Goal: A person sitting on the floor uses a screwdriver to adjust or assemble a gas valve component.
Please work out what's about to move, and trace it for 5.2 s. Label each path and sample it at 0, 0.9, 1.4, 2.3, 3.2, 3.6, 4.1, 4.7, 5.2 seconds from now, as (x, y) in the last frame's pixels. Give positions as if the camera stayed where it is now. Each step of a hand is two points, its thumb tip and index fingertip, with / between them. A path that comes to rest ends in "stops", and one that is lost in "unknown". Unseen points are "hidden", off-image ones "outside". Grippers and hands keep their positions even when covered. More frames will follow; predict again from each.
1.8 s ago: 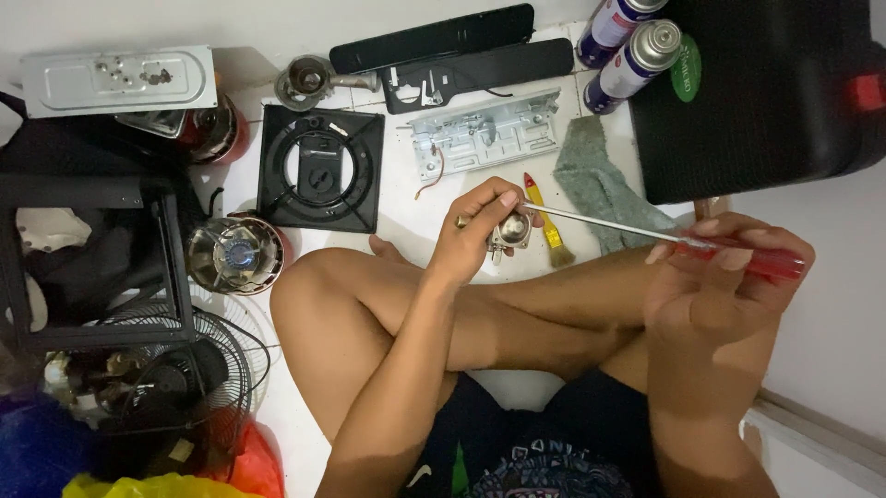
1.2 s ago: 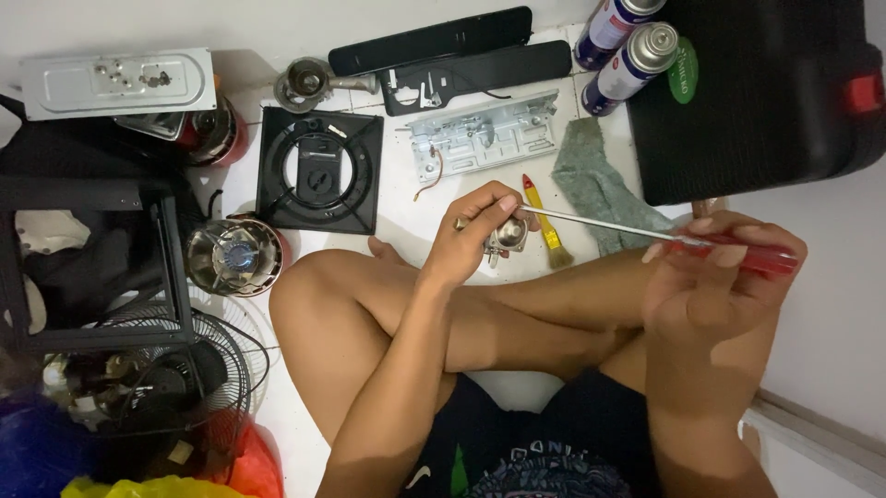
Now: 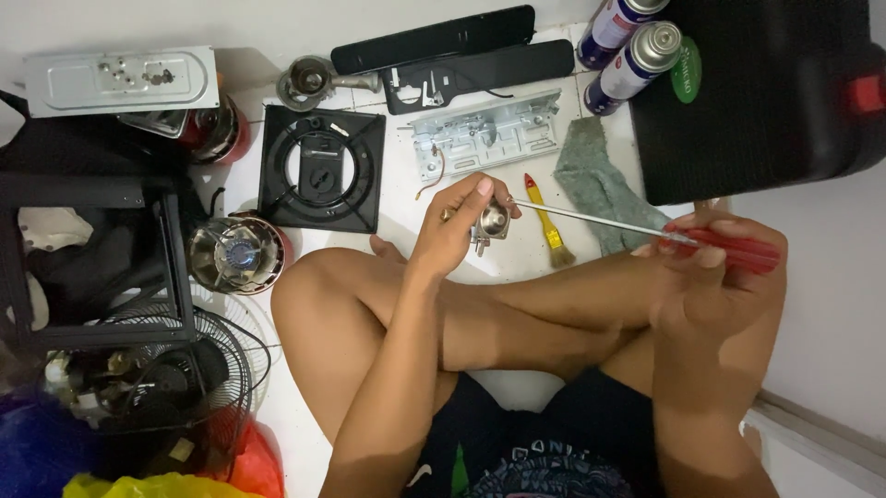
metal gas valve with brass stem: (491, 221) (492, 218) (492, 218) (492, 218) (485, 214) (490, 215) (488, 216) (474, 204) (465, 200)
red-handled screwdriver: (659, 234) (625, 264) (622, 261) (615, 267) (549, 243) (543, 235) (539, 225) (541, 218) (556, 221)
left hand: (487, 184)/(507, 207) (480, 177)/(504, 208) (478, 177)/(504, 208) (480, 176)/(506, 207) (464, 167)/(491, 199) (472, 169)/(499, 200) (471, 171)/(501, 203) (453, 165)/(484, 192) (439, 166)/(479, 188)
right hand: (712, 249)/(726, 222) (662, 265)/(675, 253) (662, 268)/(679, 242) (638, 277)/(664, 263) (549, 279)/(557, 227) (533, 270)/(571, 221) (523, 245)/(540, 220) (552, 246)/(581, 203) (572, 241)/(617, 225)

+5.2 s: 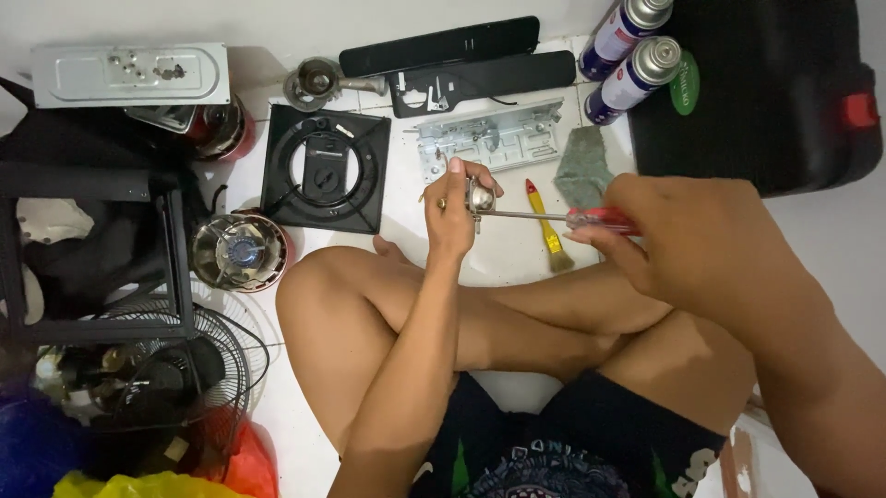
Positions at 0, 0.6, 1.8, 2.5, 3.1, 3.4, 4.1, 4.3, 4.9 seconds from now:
metal gas valve with brass stem: (478, 198) (480, 198) (469, 195) (474, 196) (488, 205) (493, 213) (496, 212) (494, 211) (481, 211)
red-handled screwdriver: (570, 217) (572, 221) (570, 222) (576, 221) (615, 207) (622, 198) (643, 203) (644, 208) (636, 234)
left hand: (454, 163)/(491, 187) (457, 160)/(493, 186) (432, 164)/(483, 181) (446, 159)/(487, 184) (469, 174)/(508, 184) (468, 214)/(512, 177) (492, 240)/(510, 183) (494, 241)/(511, 185) (495, 246)/(497, 175)
right hand: (586, 236)/(628, 222) (601, 241)/(592, 217) (612, 241)/(597, 229) (613, 244)/(592, 215) (668, 225)/(642, 209) (670, 215)/(652, 193) (699, 214)/(671, 202) (705, 226)/(675, 207) (666, 239)/(675, 231)

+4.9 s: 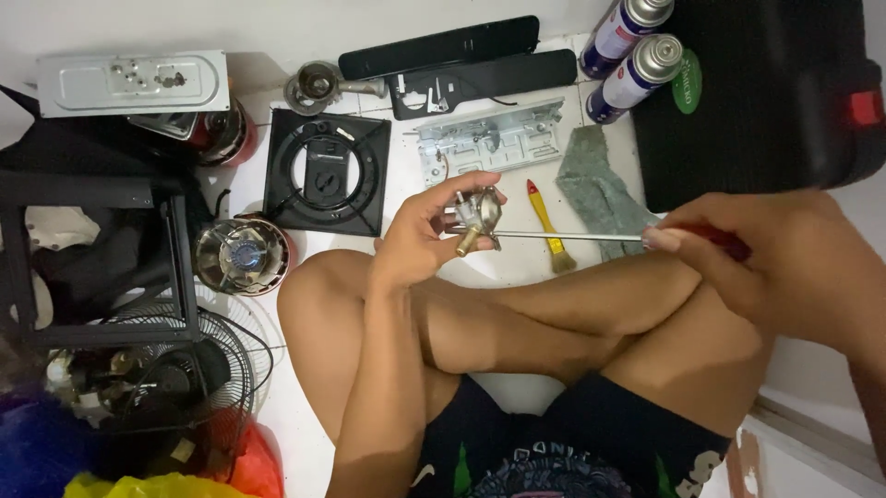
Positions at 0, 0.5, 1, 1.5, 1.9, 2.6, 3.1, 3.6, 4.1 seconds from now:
metal gas valve with brass stem: (476, 216) (474, 223) (473, 221) (473, 220) (475, 223) (483, 234) (483, 226) (479, 220) (478, 210)
red-handled screwdriver: (634, 238) (634, 241) (637, 243) (630, 255) (632, 262) (633, 277) (636, 258) (629, 265) (630, 243)
left hand: (491, 251)/(492, 179) (491, 261)/(495, 189) (490, 260)/(494, 186) (490, 258)/(491, 185) (489, 263)/(498, 189) (486, 269)/(506, 205) (482, 252)/(505, 206) (489, 253)/(501, 196) (478, 207)/(492, 179)
right hand: (665, 244)/(675, 234) (717, 258)/(665, 250) (684, 258)/(674, 240) (658, 261)/(677, 260) (668, 288)/(656, 265) (654, 301)/(661, 281) (666, 283)/(665, 252) (642, 267)/(663, 278) (657, 261)/(663, 238)

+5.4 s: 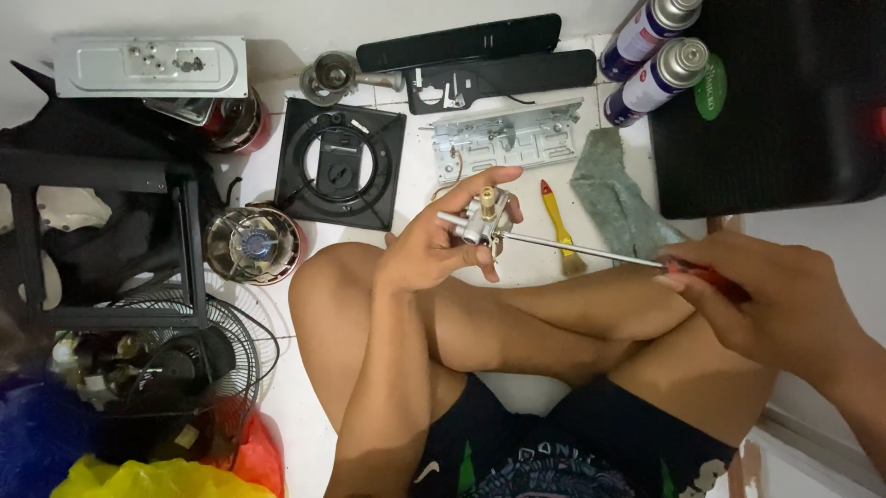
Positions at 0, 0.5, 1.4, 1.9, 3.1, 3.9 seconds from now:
red-handled screwdriver: (648, 263) (644, 260) (636, 289) (621, 290) (634, 295) (632, 297)
left hand: (498, 260)/(513, 171) (489, 257)/(507, 179) (483, 258)/(512, 196) (487, 245)/(517, 183) (488, 266)/(517, 207) (490, 262)/(520, 208)
right hand: (682, 284)/(674, 259) (675, 281)/(669, 252) (660, 308)/(647, 286) (655, 315)/(646, 289) (647, 305)/(659, 294) (633, 324)/(656, 301)

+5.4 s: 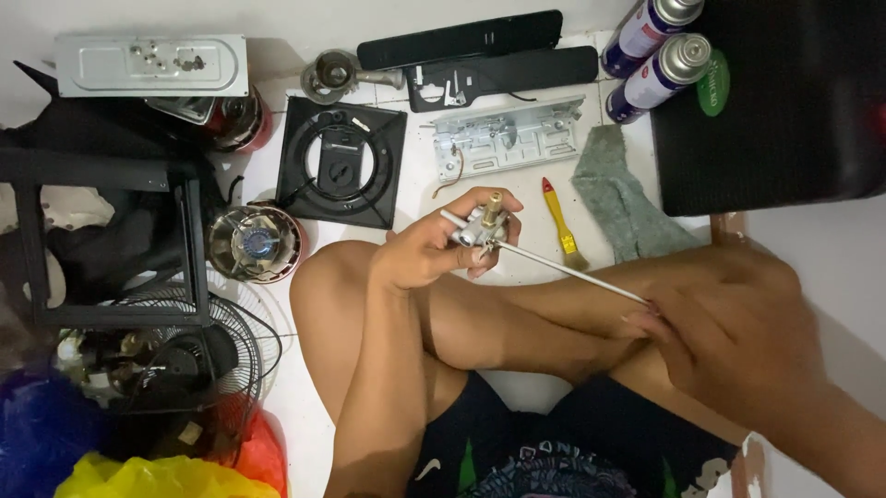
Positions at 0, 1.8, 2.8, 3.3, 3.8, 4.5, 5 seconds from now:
metal gas valve with brass stem: (482, 227) (489, 206) (503, 217) (509, 213) (516, 210) (517, 215) (519, 223)
red-handled screwdriver: (631, 296) (644, 243) (680, 228) (696, 212) (712, 234) stops
left hand: (487, 259)/(514, 206) (473, 249)/(510, 176) (512, 261)/(514, 181) (525, 256)/(517, 178) (538, 252)/(527, 173) (544, 258)/(538, 190) (543, 269)/(544, 205)
right hand: (645, 317)/(659, 302) (757, 268)/(787, 219) (718, 242)/(766, 193) (769, 228)/(846, 145) (767, 265)/(811, 197) (777, 244)/(808, 181) (786, 241)/(806, 180)

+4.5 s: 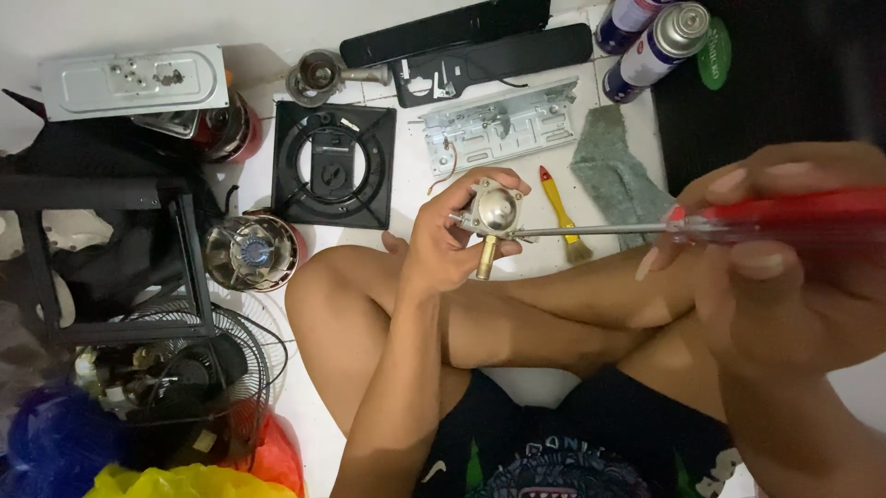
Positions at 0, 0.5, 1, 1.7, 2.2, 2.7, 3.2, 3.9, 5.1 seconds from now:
red-handled screwdriver: (684, 227) (684, 228) (682, 230) (671, 232) (658, 216) (647, 201) (651, 206) (658, 173) (658, 175)
left hand: (523, 256)/(513, 186) (525, 267)/(520, 202) (524, 264)/(517, 194) (525, 249)/(520, 187) (516, 238)/(508, 177) (515, 234)/(504, 170) (524, 241)/(516, 180) (526, 243)/(523, 188) (526, 242)/(519, 182)
right hand: (749, 240)/(781, 169) (758, 236)/(780, 167) (747, 227)/(729, 190) (692, 214)/(766, 190) unknown

